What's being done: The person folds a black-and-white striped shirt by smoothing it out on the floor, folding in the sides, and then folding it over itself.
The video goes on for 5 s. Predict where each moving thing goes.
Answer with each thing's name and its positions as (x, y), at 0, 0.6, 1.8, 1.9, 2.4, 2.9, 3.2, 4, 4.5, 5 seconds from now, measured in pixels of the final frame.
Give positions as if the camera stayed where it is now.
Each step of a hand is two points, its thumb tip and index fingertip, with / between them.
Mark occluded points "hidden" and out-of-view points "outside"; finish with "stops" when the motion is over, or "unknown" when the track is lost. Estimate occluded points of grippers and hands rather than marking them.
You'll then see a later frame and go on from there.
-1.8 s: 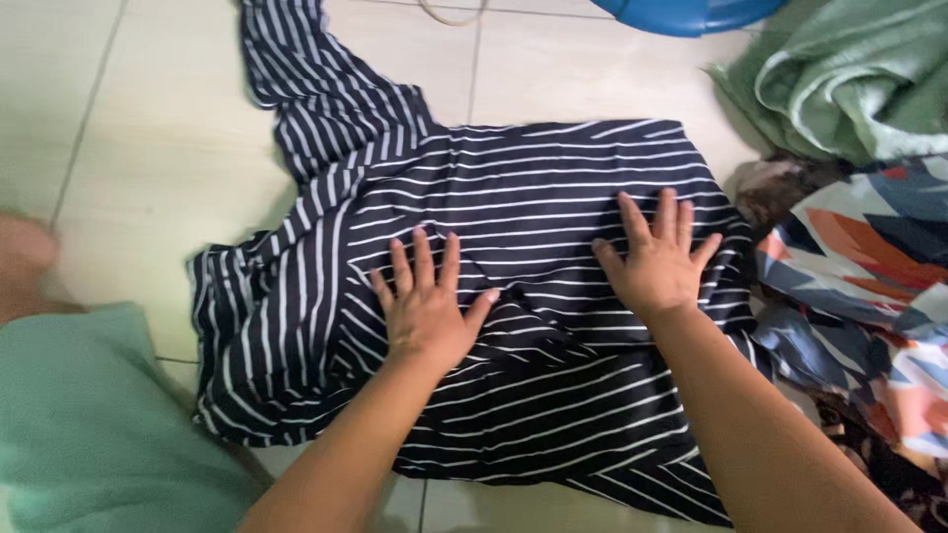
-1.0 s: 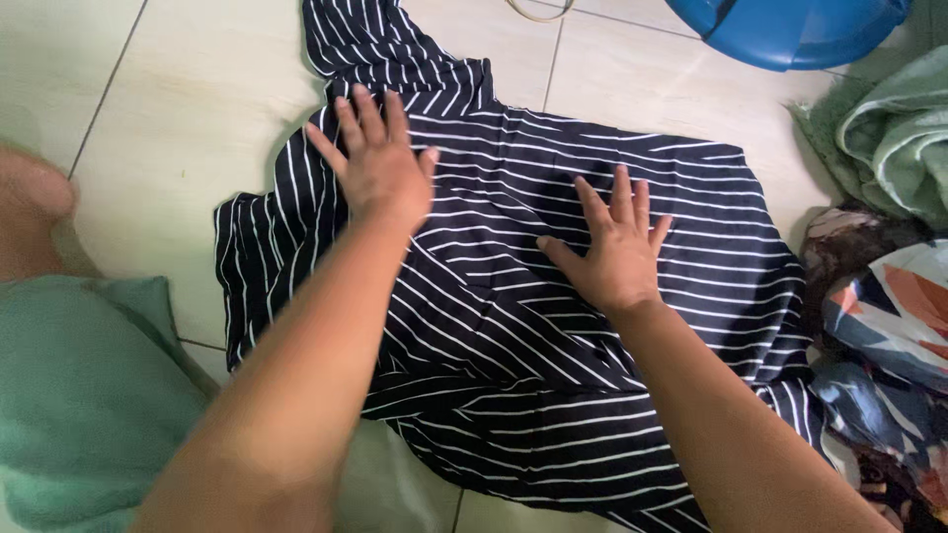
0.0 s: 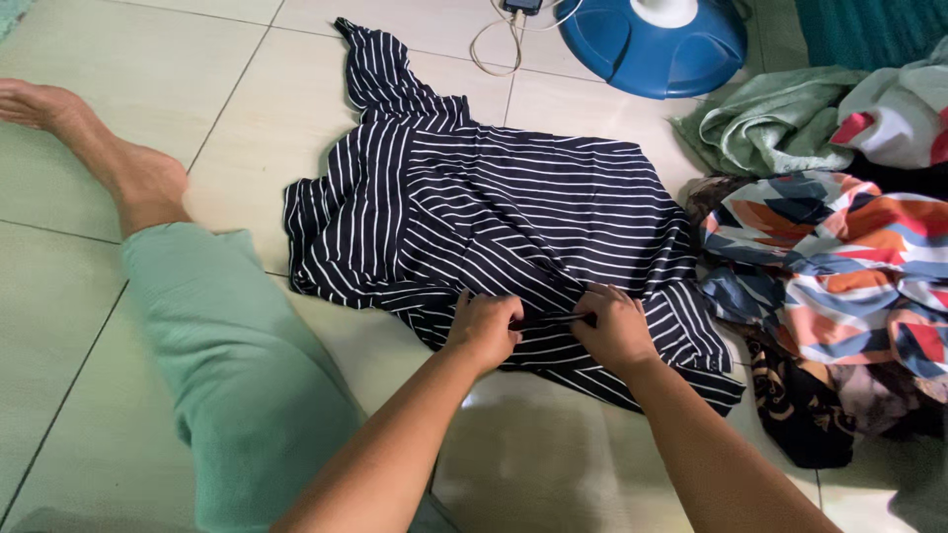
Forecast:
black-and-white striped shirt: (504, 237) (498, 249) (500, 262) (502, 262) (486, 262) (473, 260) (477, 256) (481, 268) (492, 250) (481, 252)
left hand: (519, 335)/(517, 322) (496, 353)/(470, 356) (371, 331)/(363, 342) (371, 314)/(356, 333) (309, 258)/(308, 297) (274, 257)/(252, 248) (413, 283)/(373, 251) (548, 393)/(541, 361) (549, 354)/(540, 352) (504, 340)/(514, 324)
right hand: (574, 327)/(578, 314) (537, 364)/(539, 345) (491, 355)/(489, 345) (475, 341)/(473, 329) (368, 326)/(364, 295) (398, 304)/(393, 280) (447, 307)/(443, 271) (612, 339)/(629, 321) (614, 301)/(625, 296) (615, 304)/(615, 296)

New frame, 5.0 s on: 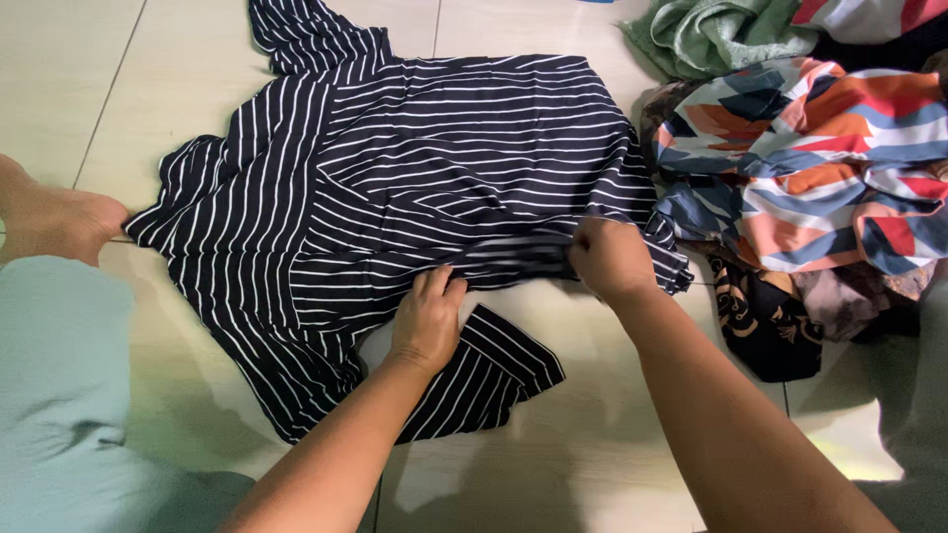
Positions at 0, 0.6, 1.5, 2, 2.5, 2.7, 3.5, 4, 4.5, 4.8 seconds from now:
black-and-white striped shirt: (415, 204) (405, 211) (436, 228) (442, 228) (449, 241) (450, 243) (449, 243) (432, 227) (407, 208) (391, 202)
left hand: (453, 301)/(462, 282) (483, 304)/(480, 299) (528, 391)/(501, 375) (493, 333)/(454, 266) (431, 331)/(390, 283) (446, 304)/(411, 257) (305, 309)/(300, 277) (260, 297)/(250, 289) (236, 240)/(218, 263) (240, 163)/(238, 155)
right hand: (575, 245)/(575, 236) (525, 298)/(530, 247) (603, 387)/(592, 368) (588, 361)/(584, 278) (555, 353)/(556, 283) (536, 328)/(544, 265) (446, 318)/(446, 258) (362, 296)/(359, 242) (307, 281)/(306, 238) (288, 228)/(279, 176)

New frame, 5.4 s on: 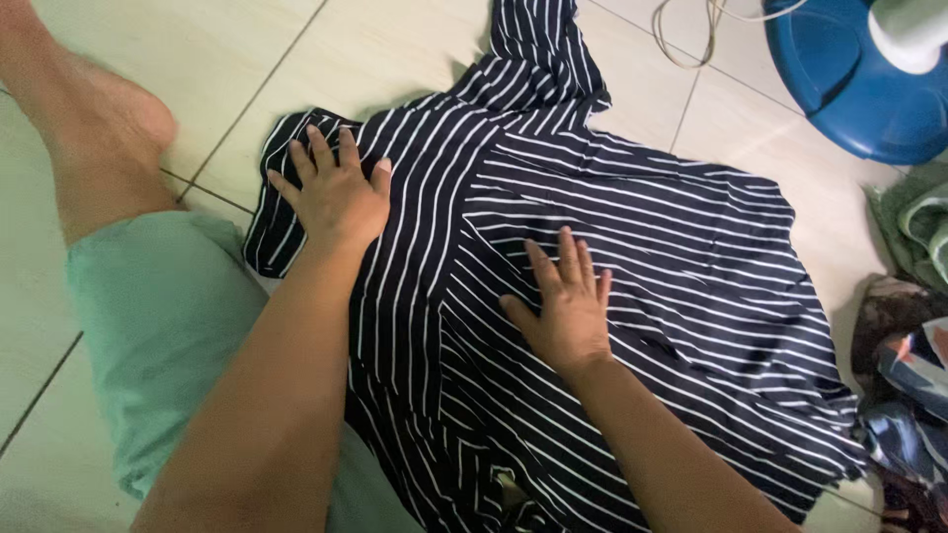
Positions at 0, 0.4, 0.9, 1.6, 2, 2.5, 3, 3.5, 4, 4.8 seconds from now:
black-and-white striped shirt: (548, 289) (545, 303) (552, 324) (542, 332) (541, 322) (575, 325) (559, 324) (555, 327) (562, 332) (575, 339)
left hand: (392, 163)/(349, 128) (486, 238)/(447, 181) (552, 346)/(540, 279) (622, 389)/(613, 319) (695, 404)/(695, 343) (685, 389)/(674, 322) (610, 303)/(591, 253) (659, 404)/(653, 345) (683, 407)/(690, 386) (690, 372)/(680, 359)
right hand: (504, 304)/(533, 243) (565, 333)/(595, 280) (666, 394)/(702, 352) (804, 382)/(816, 368) (790, 393)/(818, 388) (848, 406)/(872, 400) (725, 342)/(745, 303) (671, 386)/(697, 342) (767, 442)/(790, 425) (828, 443)/(829, 437)

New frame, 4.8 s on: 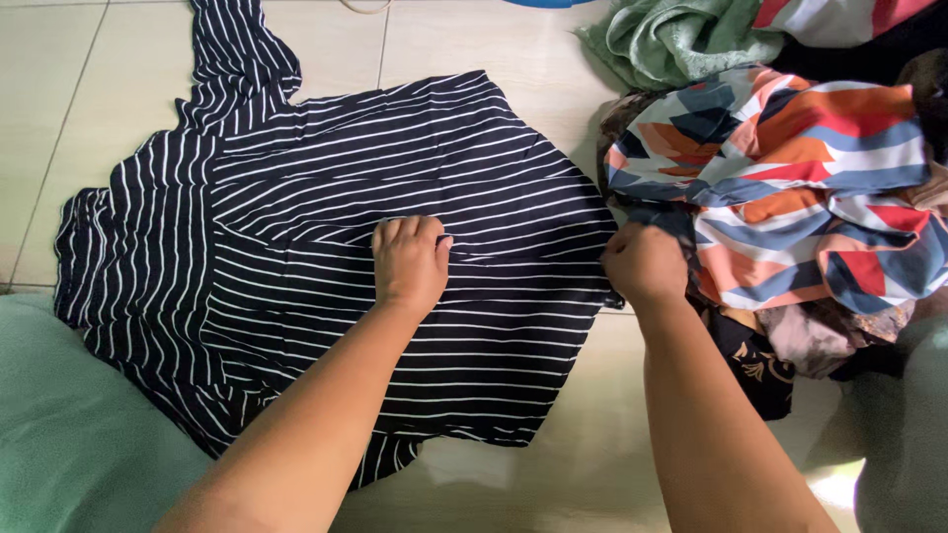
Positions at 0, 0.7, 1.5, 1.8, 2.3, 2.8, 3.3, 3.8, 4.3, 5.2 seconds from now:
black-and-white striped shirt: (338, 255) (357, 266) (370, 275) (367, 274) (376, 268) (355, 273) (346, 286) (346, 293) (340, 297) (346, 287)
left hand: (451, 240)/(440, 234) (321, 270)/(283, 247) (374, 324)/(339, 285) (400, 355)/(377, 310) (300, 343)/(267, 307) (253, 339)/(217, 317) (315, 361)/(281, 313) (405, 405)/(389, 407) (426, 487)/(388, 446) (380, 404)/(387, 399)
right hand: (611, 248)/(614, 243) (526, 265)/(543, 224) (487, 329)/(497, 279) (449, 362)/(457, 307) (425, 380)/(432, 322) (349, 403)/(348, 332) (370, 401)/(375, 330) (426, 415)/(446, 404) (464, 449)/(475, 426) (498, 421)/(496, 410)

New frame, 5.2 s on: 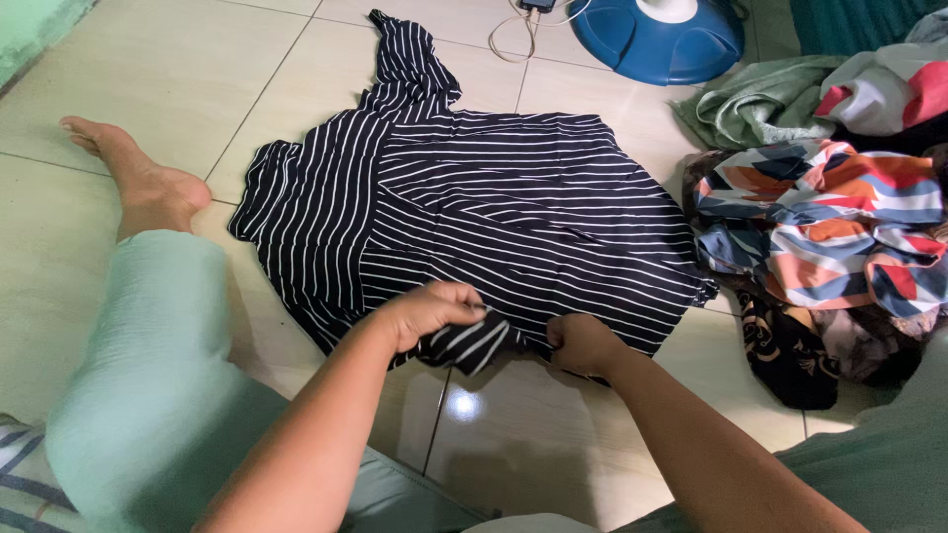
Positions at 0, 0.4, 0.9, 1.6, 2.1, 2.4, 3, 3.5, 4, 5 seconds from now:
black-and-white striped shirt: (467, 230) (458, 224) (463, 222) (463, 203) (463, 196) (463, 190) (466, 192) (463, 190) (469, 185) (481, 186)
left hand: (484, 315)/(486, 317) (477, 269)/(456, 244) (469, 329)/(459, 296) (448, 179)/(437, 166) (413, 162)/(417, 141) (447, 177)/(438, 143) (473, 234)/(450, 203) (565, 303)/(571, 261) (588, 290)/(591, 290) (594, 287)/(592, 272)
right hand: (560, 362)/(558, 354) (553, 360)/(553, 356) (562, 336)/(556, 325) (588, 264)/(585, 263) (615, 230)/(610, 231) (611, 205)/(609, 193) (560, 265)/(577, 231) (648, 265)/(670, 253) (637, 275)/(652, 271) (606, 259)/(614, 242)

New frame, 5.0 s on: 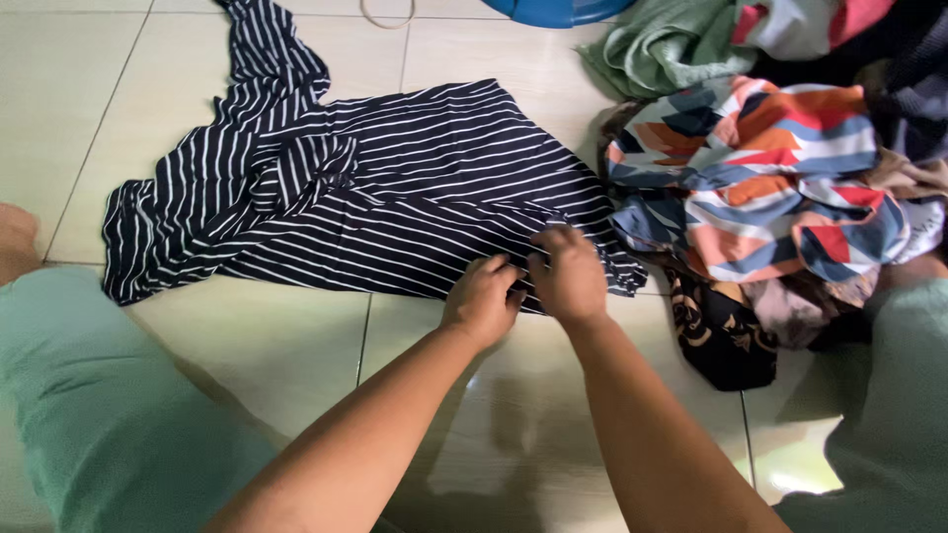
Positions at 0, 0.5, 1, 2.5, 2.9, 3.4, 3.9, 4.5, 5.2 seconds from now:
black-and-white striped shirt: (378, 195) (368, 212) (364, 190) (328, 181) (329, 181) (323, 185) (343, 194) (344, 200) (354, 211)
left hand: (523, 292)/(520, 274) (389, 298)/(372, 260) (269, 276)/(257, 247) (280, 236)/(245, 204) (222, 181)/(225, 209) (203, 175)/(274, 209) (302, 205)/(302, 229) (311, 210)/(323, 241) (319, 246)/(344, 269)
right hand: (534, 257)/(541, 236) (466, 282)/(470, 250) (306, 243)/(296, 217) (296, 229)/(296, 185) (349, 135)/(360, 126) (403, 80)/(406, 112) (373, 159)/(382, 163) (409, 152)/(412, 160) (520, 251)/(520, 257)

